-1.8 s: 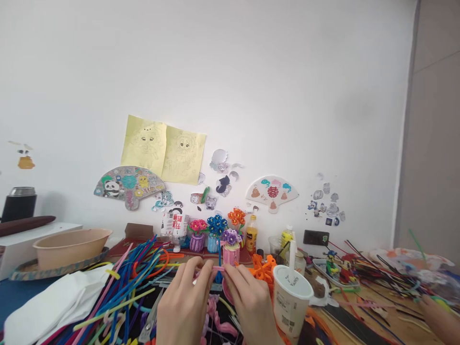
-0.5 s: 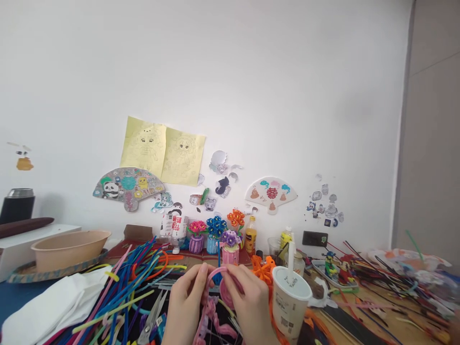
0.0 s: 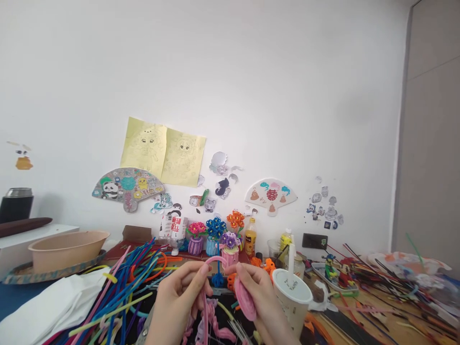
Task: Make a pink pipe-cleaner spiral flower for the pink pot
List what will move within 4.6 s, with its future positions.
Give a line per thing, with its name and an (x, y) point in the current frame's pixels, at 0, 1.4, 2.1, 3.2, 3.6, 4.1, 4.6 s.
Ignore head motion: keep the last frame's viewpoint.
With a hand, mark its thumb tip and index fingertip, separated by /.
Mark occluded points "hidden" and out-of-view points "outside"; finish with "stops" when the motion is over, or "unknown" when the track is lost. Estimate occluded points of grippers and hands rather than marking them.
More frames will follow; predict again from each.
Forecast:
pink pipe-cleaner spiral: (244, 298) (232, 289) (222, 280) (222, 283) (222, 279) (225, 279) (225, 274)
left hand: (212, 265)/(213, 269) (224, 276)/(221, 293) (220, 275)/(220, 294) (216, 273)/(215, 273) (215, 274)/(216, 276) (217, 276)/(220, 275) (219, 276)/(219, 274)
right hand: (236, 264)/(225, 273) (232, 275)/(225, 275) (228, 281)/(222, 280) (218, 277)/(219, 270) (227, 269)/(221, 271) (228, 266)/(224, 270) (231, 264)/(227, 268)

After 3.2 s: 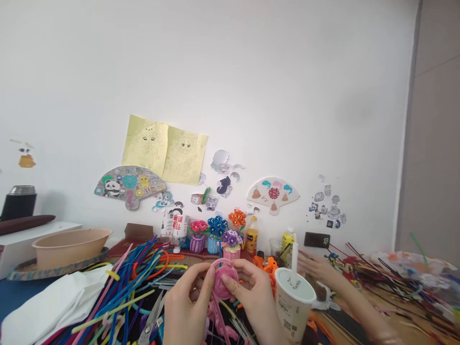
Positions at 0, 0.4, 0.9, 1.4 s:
right hand: (220, 276)/(221, 269) (229, 268)/(223, 270) (230, 265)/(226, 269) (234, 263)/(229, 267)

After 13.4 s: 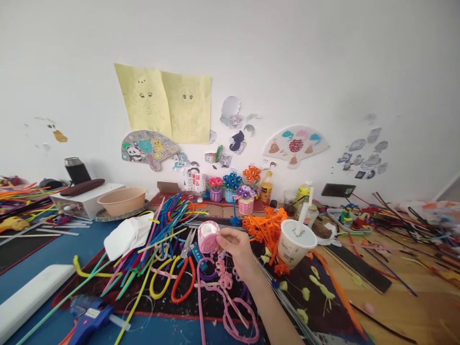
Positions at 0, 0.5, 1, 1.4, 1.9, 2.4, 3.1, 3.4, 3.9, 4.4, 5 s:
pink pipe-cleaner spiral: (211, 243) (209, 243) (216, 234) (216, 234) (215, 232) (210, 236) stops
right hand: (216, 237)/(216, 238) (216, 237)/(215, 239) (221, 229)/(220, 231) (222, 229)/(220, 231) (221, 230)/(220, 231) (216, 235)/(216, 235) stops

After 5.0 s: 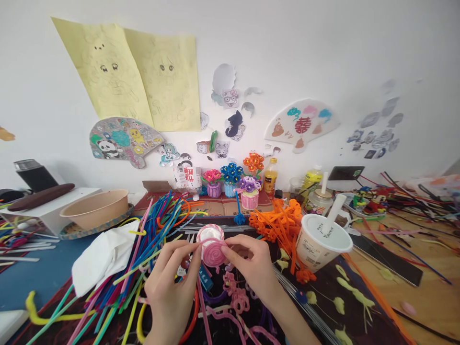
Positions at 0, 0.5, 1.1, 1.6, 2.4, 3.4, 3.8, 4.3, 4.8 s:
pink pipe-cleaner spiral: (213, 253) (216, 250) (219, 248) (219, 249) (219, 255) (229, 297) (226, 289) (223, 265) (225, 261)
left hand: (200, 251)/(202, 251) (203, 250)/(207, 247) (207, 253)/(210, 248) (206, 251)/(211, 249) (202, 259)/(209, 252) (218, 268)/(229, 275) (217, 259)/(225, 272) (213, 252)/(223, 252) (213, 259)/(226, 247)
right hand: (221, 249)/(220, 249) (226, 244)/(224, 244) (228, 243)/(226, 242) (228, 244)/(226, 243) (229, 251)/(223, 249) (241, 279)/(239, 285) (234, 269)/(233, 275) (226, 253)/(226, 256) (231, 255)/(231, 253)

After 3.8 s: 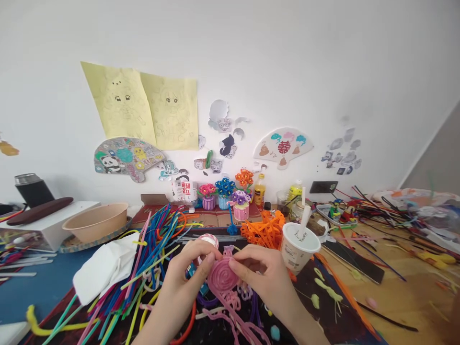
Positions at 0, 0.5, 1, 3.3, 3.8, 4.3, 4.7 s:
pink pipe-cleaner spiral: (223, 277) (220, 265) (221, 262) (225, 267) (224, 267) (223, 262) (226, 258)
left hand: (216, 254)/(222, 265) (212, 254)/(219, 254) (211, 260)/(222, 250) unknown
right hand: (229, 263)/(228, 269) (222, 255)/(222, 259) (226, 257)/(226, 256) (226, 262)/(226, 266) (225, 264)/(225, 267) (231, 261)/(230, 262) (235, 257)/(234, 257)

